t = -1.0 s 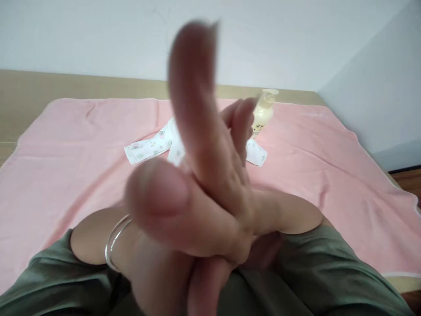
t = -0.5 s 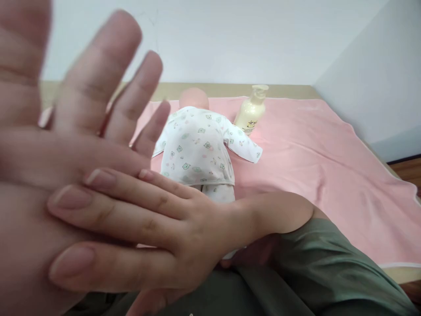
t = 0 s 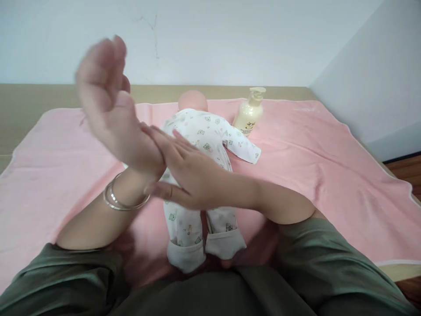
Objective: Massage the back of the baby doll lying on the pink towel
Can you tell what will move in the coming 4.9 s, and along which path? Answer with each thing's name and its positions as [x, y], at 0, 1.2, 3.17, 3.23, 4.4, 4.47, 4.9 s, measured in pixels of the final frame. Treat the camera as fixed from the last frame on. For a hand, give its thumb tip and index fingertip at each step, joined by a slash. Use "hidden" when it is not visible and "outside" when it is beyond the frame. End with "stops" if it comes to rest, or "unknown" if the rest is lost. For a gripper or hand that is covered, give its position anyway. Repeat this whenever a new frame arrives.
baby doll in white patterned pajamas: [201, 158] [197, 179] stops
right hand: [136, 193]/[137, 128] [185, 146]/[184, 127] [192, 139]/[184, 118] [195, 131]/[191, 114] [187, 132]/[182, 120] [193, 123]/[188, 115] [189, 140]/[184, 124]

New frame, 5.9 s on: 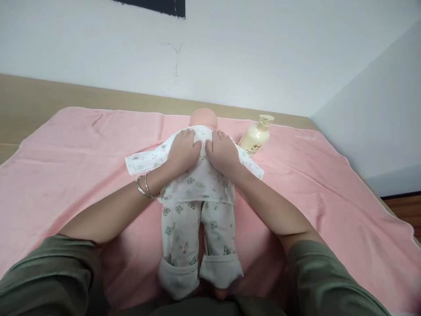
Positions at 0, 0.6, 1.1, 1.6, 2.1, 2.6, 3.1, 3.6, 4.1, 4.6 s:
left hand: [198, 141]/[200, 138] [196, 138]/[195, 132] [195, 137]/[195, 133] [199, 143]/[201, 141] [198, 147]/[197, 153] [197, 141]/[197, 147] [198, 140]/[200, 145] [201, 145]/[202, 149] [199, 141]/[199, 144] [197, 139]/[198, 144]
right hand: [208, 140]/[212, 133] [207, 140]/[209, 133] [207, 140]/[208, 134] [206, 141]/[209, 133] [206, 140]/[206, 137] [205, 144]/[206, 148] [204, 150]/[203, 150] [207, 139]/[205, 141] [208, 146]/[204, 148] [208, 147]/[205, 151]

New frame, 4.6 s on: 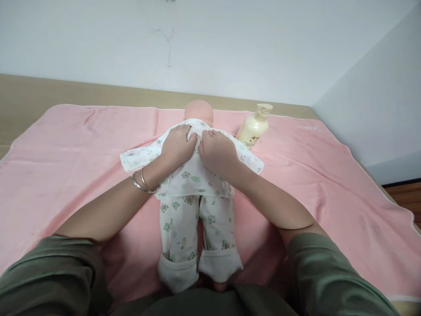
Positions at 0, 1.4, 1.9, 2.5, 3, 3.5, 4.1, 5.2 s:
right hand: [205, 140]/[202, 144] [202, 138]/[200, 133] [202, 137]/[200, 130] [202, 137]/[200, 131] [202, 138]/[200, 130] [202, 136]/[201, 124] [201, 137]/[203, 141] [199, 137]/[203, 137]

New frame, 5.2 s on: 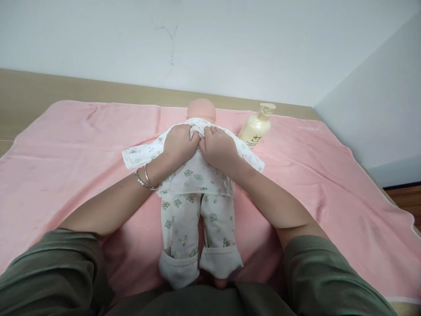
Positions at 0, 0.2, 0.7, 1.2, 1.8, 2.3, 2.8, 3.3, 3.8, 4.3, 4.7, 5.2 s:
left hand: [193, 132]/[193, 138] [193, 132]/[193, 139] [197, 136]/[195, 138] [196, 133]/[193, 139] [196, 136]/[196, 139] [197, 134]/[198, 140] [195, 133]/[197, 131] [195, 134]/[196, 132] [197, 135]/[198, 135] [195, 134]/[197, 132] [197, 135]/[198, 133] [198, 135]/[201, 131]
right hand: [201, 135]/[204, 136] [201, 136]/[204, 136] [204, 129]/[205, 125] [201, 139]/[200, 136] [204, 133]/[206, 130] [205, 132]/[204, 134] [202, 140]/[200, 134] [202, 138]/[203, 133] [203, 132]/[205, 128] [204, 134]/[202, 129] [204, 133]/[207, 124] [208, 132]/[204, 135]

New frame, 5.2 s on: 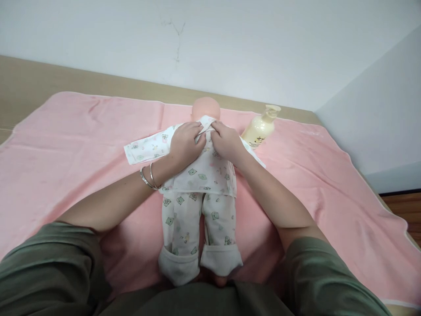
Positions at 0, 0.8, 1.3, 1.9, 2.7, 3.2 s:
left hand: [203, 134]/[205, 129] [201, 133]/[204, 129] [199, 134]/[202, 125] [200, 133]/[201, 124] [192, 130]/[195, 121] [192, 129]/[197, 123]
right hand: [213, 131]/[208, 133] [210, 132]/[207, 135] [207, 137]/[204, 134] [208, 131]/[209, 119] [204, 136]/[202, 119] [201, 137]/[196, 123]

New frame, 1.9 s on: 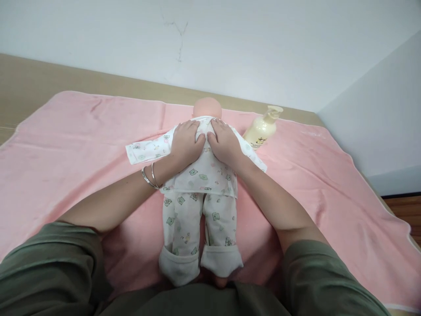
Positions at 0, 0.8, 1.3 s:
right hand: [210, 131]/[210, 119] [205, 136]/[204, 119] [202, 137]/[197, 123]

